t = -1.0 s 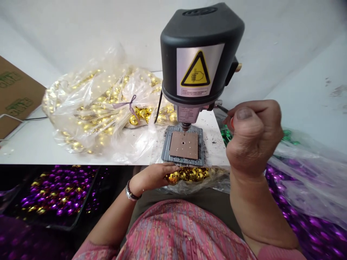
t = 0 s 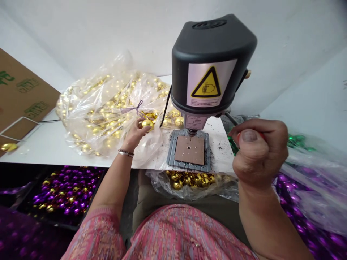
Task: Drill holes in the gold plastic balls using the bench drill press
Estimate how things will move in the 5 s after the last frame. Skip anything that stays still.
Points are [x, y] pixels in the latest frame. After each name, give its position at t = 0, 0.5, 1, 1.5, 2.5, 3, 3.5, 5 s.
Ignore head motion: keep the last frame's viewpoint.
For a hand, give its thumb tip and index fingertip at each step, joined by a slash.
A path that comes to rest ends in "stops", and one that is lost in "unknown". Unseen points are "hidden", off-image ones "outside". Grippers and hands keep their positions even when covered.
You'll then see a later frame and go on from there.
drill press feed lever with red grip: [237, 126] [239, 130] [242, 129] [242, 130] [229, 134] [241, 126] [239, 127] [235, 132]
gold plastic ball: [146, 125] [170, 147] [182, 144] [188, 144] [191, 143] [185, 147] hidden hidden
left hand: [150, 126]/[147, 120] [178, 154]/[169, 140] [186, 147]/[181, 139] [190, 150]/[188, 138] [192, 150]/[192, 140] [188, 155]/[186, 142] [173, 160]/[176, 151] [160, 118]/[161, 115]
right hand: [241, 131]/[233, 130] [245, 134]/[234, 133] [246, 136]/[235, 135] [244, 136]/[235, 135] [223, 147]/[221, 143] [255, 124]/[238, 127] [250, 128]/[237, 128] [234, 143]/[230, 136]

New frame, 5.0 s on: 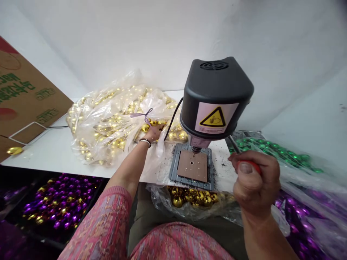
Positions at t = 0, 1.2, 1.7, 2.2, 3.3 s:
gold plastic ball: hidden [171, 170] [180, 162] [186, 158] [194, 159]
left hand: [165, 130]/[165, 128] [178, 181]/[171, 160] [183, 165]/[182, 158] [189, 162]/[187, 155] [197, 167]/[196, 152]
right hand: [238, 164]/[234, 156] [238, 164]/[231, 156] [239, 163]/[235, 159] [239, 164]/[235, 159] [232, 163]/[229, 163]

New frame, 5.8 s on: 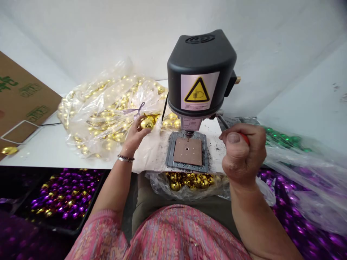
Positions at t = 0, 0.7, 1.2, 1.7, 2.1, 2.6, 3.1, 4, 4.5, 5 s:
drill press feed lever with red grip: [228, 129] [231, 130] [235, 119] [232, 98] [229, 95] [230, 96] [230, 128] [226, 132] [228, 125] [228, 125]
gold plastic ball: [147, 123] [177, 146] [181, 145] [180, 143] [182, 144] [188, 145] [188, 146] [189, 146] hidden hidden
left hand: [150, 129]/[146, 116] [180, 152]/[175, 138] [186, 152]/[183, 139] [182, 146]/[180, 135] [186, 148]/[182, 138] [192, 152]/[189, 138] [193, 152]/[192, 144] [192, 153]/[191, 141] [172, 174]/[174, 160] [148, 126]/[147, 120]
right hand: [231, 134]/[224, 134] [228, 135]/[225, 135] [241, 112]/[233, 124] [241, 51]/[252, 80] [241, 42]/[227, 67] [241, 44]/[236, 69] [229, 131]/[226, 135] [228, 139]/[219, 136] [240, 123]/[227, 125] [233, 131]/[225, 129]

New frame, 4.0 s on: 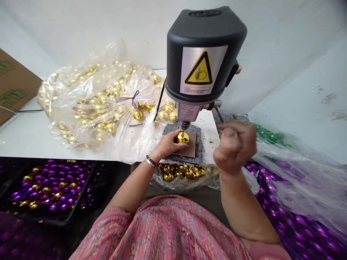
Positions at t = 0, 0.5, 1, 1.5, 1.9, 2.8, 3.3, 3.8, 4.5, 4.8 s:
drill press feed lever with red grip: [223, 122] [226, 114] [226, 115] [226, 118] [230, 117] [230, 86] [232, 85] [224, 124] [219, 126] [233, 107]
gold plastic ball: hidden hidden [139, 113] [135, 119] [173, 142] [176, 137] [182, 137] [183, 138] [183, 138] [176, 149]
left hand: [186, 145]/[185, 134] [166, 165]/[168, 152] [142, 117]/[141, 111] [136, 120]/[138, 114] [177, 146]/[173, 135] [180, 140]/[176, 132] [184, 143]/[184, 131] [186, 144]/[187, 135] [186, 144]/[185, 134] [179, 156]/[179, 143]
right hand: [225, 130]/[216, 126] [240, 111]/[225, 115] [232, 121]/[222, 119] [231, 122]/[221, 121] [234, 123]/[223, 122] [261, 28]/[255, 52] [250, 20]/[256, 54] [222, 132]/[217, 131] [218, 139]/[212, 133] [258, 90]/[234, 100]

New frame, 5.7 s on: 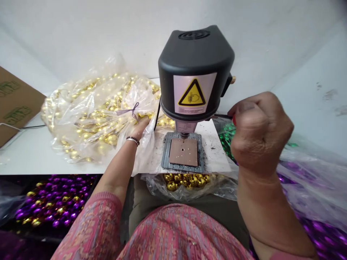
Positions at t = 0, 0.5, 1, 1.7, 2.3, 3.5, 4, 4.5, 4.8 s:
drill press feed lever with red grip: [231, 118] [229, 120] [231, 122] [232, 120] [223, 136] [231, 115] [230, 117] [230, 119] [230, 122]
gold plastic ball: hidden [158, 150] [174, 150] [180, 144] [183, 146] [170, 193] hidden hidden hidden
gold plastic ball: hidden hidden hidden hidden hidden hidden hidden [141, 118] [141, 145]
right hand: [244, 103]/[231, 120] [246, 105]/[231, 121] [249, 106]/[229, 120] [251, 110]/[229, 120] [221, 146]/[216, 144] [250, 93]/[239, 111] [248, 102]/[231, 114] [244, 111]/[228, 117] [246, 115]/[228, 120]

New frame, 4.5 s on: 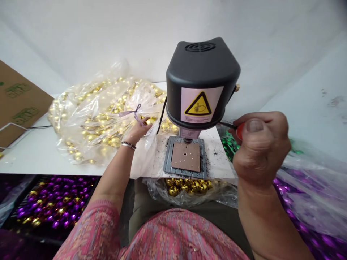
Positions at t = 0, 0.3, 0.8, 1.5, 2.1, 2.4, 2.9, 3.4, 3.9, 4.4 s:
drill press feed lever with red grip: [236, 128] [236, 131] [236, 133] [236, 137] [236, 138] [235, 137] [236, 138] stops
gold plastic ball: [145, 122] [145, 149] [168, 165] [169, 164] [174, 160] [178, 153] [179, 150] [180, 151] [184, 151] [186, 152]
left hand: [152, 125]/[151, 119] [145, 154]/[145, 138] [167, 166]/[168, 149] [162, 155]/[175, 155] [173, 161]/[175, 155] [182, 156]/[179, 148] [185, 155]/[180, 144] [185, 158]/[182, 145] [186, 158]/[185, 143] [191, 157]/[188, 145]
right hand: [250, 122]/[233, 126] [253, 126]/[233, 129] [252, 130]/[234, 130] [255, 132]/[235, 135] [249, 135]/[233, 135] [250, 135]/[233, 135] [247, 137]/[231, 136] [244, 140]/[230, 138] [244, 141]/[230, 138] [239, 142]/[228, 145]

